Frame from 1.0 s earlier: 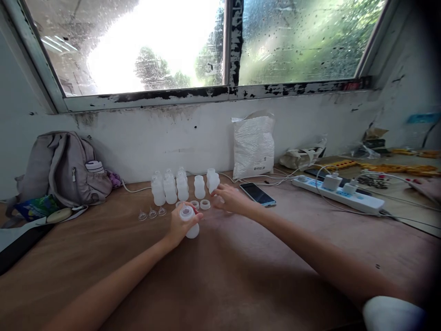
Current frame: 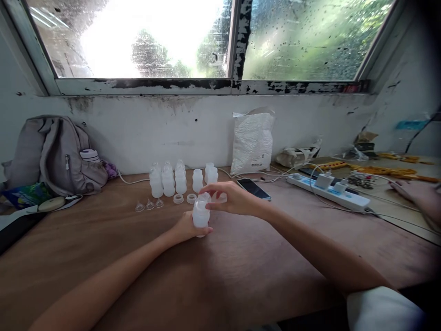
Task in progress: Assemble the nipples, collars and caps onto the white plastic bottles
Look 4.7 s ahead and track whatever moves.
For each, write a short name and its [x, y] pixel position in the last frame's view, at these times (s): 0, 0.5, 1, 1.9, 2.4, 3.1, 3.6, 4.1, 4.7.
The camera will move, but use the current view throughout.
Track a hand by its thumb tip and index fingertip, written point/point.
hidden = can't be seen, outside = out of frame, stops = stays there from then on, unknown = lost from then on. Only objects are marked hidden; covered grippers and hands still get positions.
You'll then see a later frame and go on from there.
white plastic bottle with collar and nipple: [201, 217] [203, 216] [184, 210] [190, 220] [187, 230] [196, 246] [203, 264] [197, 232] [199, 242]
clear dome cap: [204, 199] [217, 200] [206, 205] [217, 221] [213, 226] [218, 240] [226, 258] [224, 232] [228, 233]
left hand: [211, 229]/[208, 223] [209, 227]/[206, 210] [175, 195]/[177, 198] [188, 213]/[186, 212] [184, 220]/[182, 225] [188, 246]/[190, 247] [194, 273]/[198, 276] [190, 221]/[191, 222] [193, 230]/[195, 225]
right hand: [210, 201]/[202, 188] [215, 215]/[207, 199] [199, 207]/[199, 203] [205, 230]/[207, 215] [202, 242]/[204, 222] [204, 216]/[198, 228] [207, 236]/[208, 253] [212, 219]/[208, 222] [214, 216]/[206, 227]

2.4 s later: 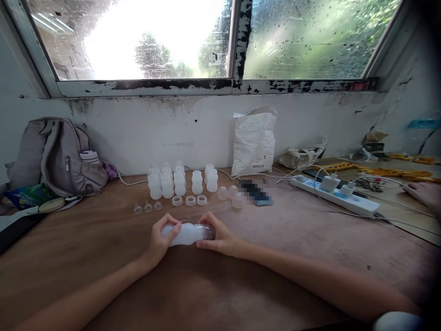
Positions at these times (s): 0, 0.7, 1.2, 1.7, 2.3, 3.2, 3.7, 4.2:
white plastic bottle with collar and nipple: [182, 234] [190, 253] [197, 273] [193, 237] [194, 248] [194, 242] [211, 239] [212, 232]
clear dome cap: [207, 233] [213, 247] [219, 269] [219, 239] [222, 241] [219, 234] [236, 232] hidden
left hand: [179, 225]/[177, 230] [182, 252]/[183, 253] [186, 282]/[190, 286] [186, 226]/[187, 226] [188, 236]/[191, 230] [186, 222]/[196, 238] [203, 217]/[214, 236] [205, 210]/[215, 229]
right hand: [198, 248]/[200, 227] [200, 220]/[193, 233] [202, 242]/[203, 260] [208, 224]/[204, 227] [210, 221]/[201, 232] [206, 215]/[200, 223] [229, 216]/[216, 220] [225, 217]/[217, 224]

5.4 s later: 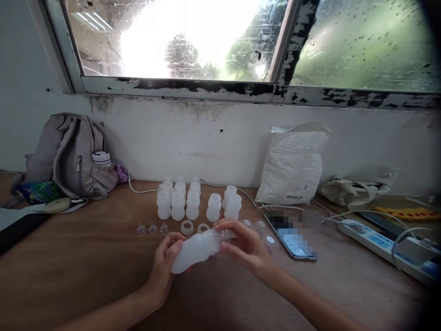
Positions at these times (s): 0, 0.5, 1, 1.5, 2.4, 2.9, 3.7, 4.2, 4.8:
white plastic bottle with collar and nipple: [195, 250] [218, 164] [206, 194] stops
clear dome cap: [225, 238] [233, 154] [207, 181] stops
white screw collar ring: [217, 233] [217, 233] [217, 233] [217, 233] [216, 247] [207, 265] [205, 263] [204, 270] [203, 253]
clear silicone nipple: [163, 228] [163, 228] [163, 228] [163, 228] [184, 241] [199, 268] [206, 262] [203, 269] [203, 252]
left hand: [182, 243]/[184, 245] [185, 246]/[183, 248] [186, 256]/[186, 256] [182, 250]/[184, 252] [179, 242]/[184, 240] [201, 278]/[202, 259] [204, 278]/[202, 256] [206, 273]/[207, 271] [206, 266]/[205, 257]
right hand: [222, 243]/[217, 232] [224, 157]/[227, 148] [205, 186]/[204, 180] [212, 175]/[205, 173] [218, 260]/[215, 243] [211, 284]/[207, 261] [208, 284]/[206, 262] [211, 262]/[205, 255] [211, 273]/[208, 258]

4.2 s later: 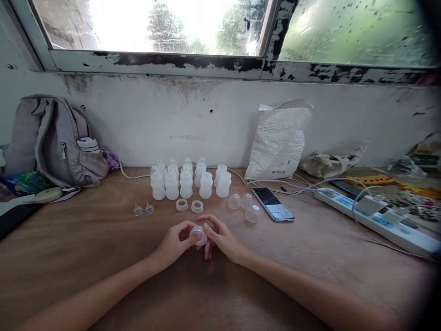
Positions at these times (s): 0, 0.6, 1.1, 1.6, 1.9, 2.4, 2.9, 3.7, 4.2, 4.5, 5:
left hand: [200, 235]/[200, 234] [199, 229]/[199, 224] [200, 234]/[200, 226] [199, 234]/[200, 229] [199, 231]/[199, 229] [199, 234]/[200, 234] [201, 234]/[200, 235] [198, 239]/[199, 233] [198, 237]/[200, 230] stops
right hand: [203, 225]/[199, 222] [204, 233]/[201, 224] [205, 234]/[204, 227] [204, 235]/[202, 230] [205, 231]/[200, 228] [206, 234]/[206, 237] [205, 235]/[202, 235] [205, 237]/[202, 234] [204, 236]/[199, 231] [203, 237]/[200, 235] [203, 240]/[198, 235]

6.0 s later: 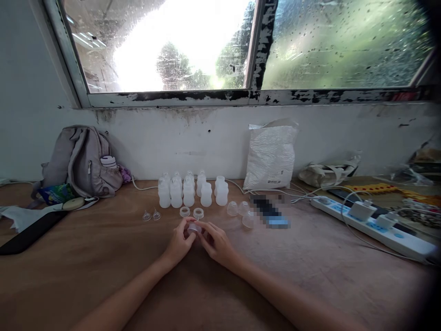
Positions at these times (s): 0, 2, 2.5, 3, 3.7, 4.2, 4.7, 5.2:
white screw collar ring: [194, 229] [191, 228] [187, 212] [199, 213] [199, 213] [207, 211] [208, 215] [209, 216]
clear silicone nipple: [194, 229] [191, 226] [184, 210] [199, 207] [198, 207] [209, 205] [210, 209] [211, 210]
white plastic bottle: [206, 195] [205, 197] [204, 222] [202, 227] [200, 226] [203, 225] [204, 238] [201, 239]
left hand: [194, 233]/[196, 222] [194, 223]/[191, 224] [186, 208]/[187, 207] [200, 216]/[199, 208] [206, 222]/[199, 206] [212, 230]/[208, 216] [213, 239]/[213, 234] [208, 237]/[213, 235]
right hand: [201, 237]/[193, 224] [202, 204]/[208, 201] [201, 234]/[207, 226] [201, 240]/[201, 227] [200, 240]/[202, 231] [214, 211]/[211, 201] [213, 211]/[206, 207] [214, 212]/[204, 206]

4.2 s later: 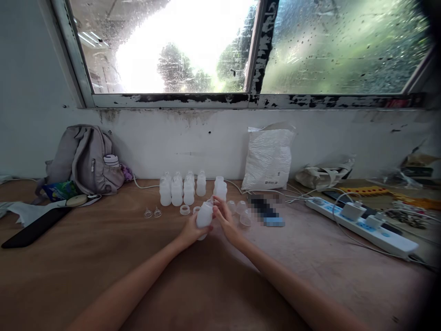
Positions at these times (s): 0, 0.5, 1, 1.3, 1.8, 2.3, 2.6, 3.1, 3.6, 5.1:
white screw collar ring: [207, 208] [208, 212] [209, 212] [209, 212] [208, 211] [209, 212] [210, 212] [210, 214] [208, 213] [213, 220]
clear silicone nipple: [209, 202] [210, 206] [211, 207] [211, 206] [210, 205] [211, 206] [212, 205] [212, 207] [211, 207] [214, 214]
white plastic bottle: [203, 221] [204, 232] [201, 233] [202, 232] [201, 230] [202, 232] [203, 232] [203, 235] [198, 234] [210, 242]
left hand: [212, 226]/[208, 213] [212, 234]/[212, 229] [207, 232]/[213, 230] [207, 231]/[213, 231] [205, 228]/[213, 229] [207, 230]/[213, 230] [209, 232]/[214, 230] [211, 234]/[213, 231] [201, 232]/[211, 234] [218, 245]/[216, 238]
right hand: [213, 207]/[211, 199] [213, 208]/[206, 204] [214, 208]/[204, 203] [215, 207]/[206, 204] [214, 209]/[206, 204] [215, 209]/[206, 203] [216, 212]/[209, 203] [215, 214]/[209, 205] [215, 218]/[207, 207] [220, 223]/[207, 214]

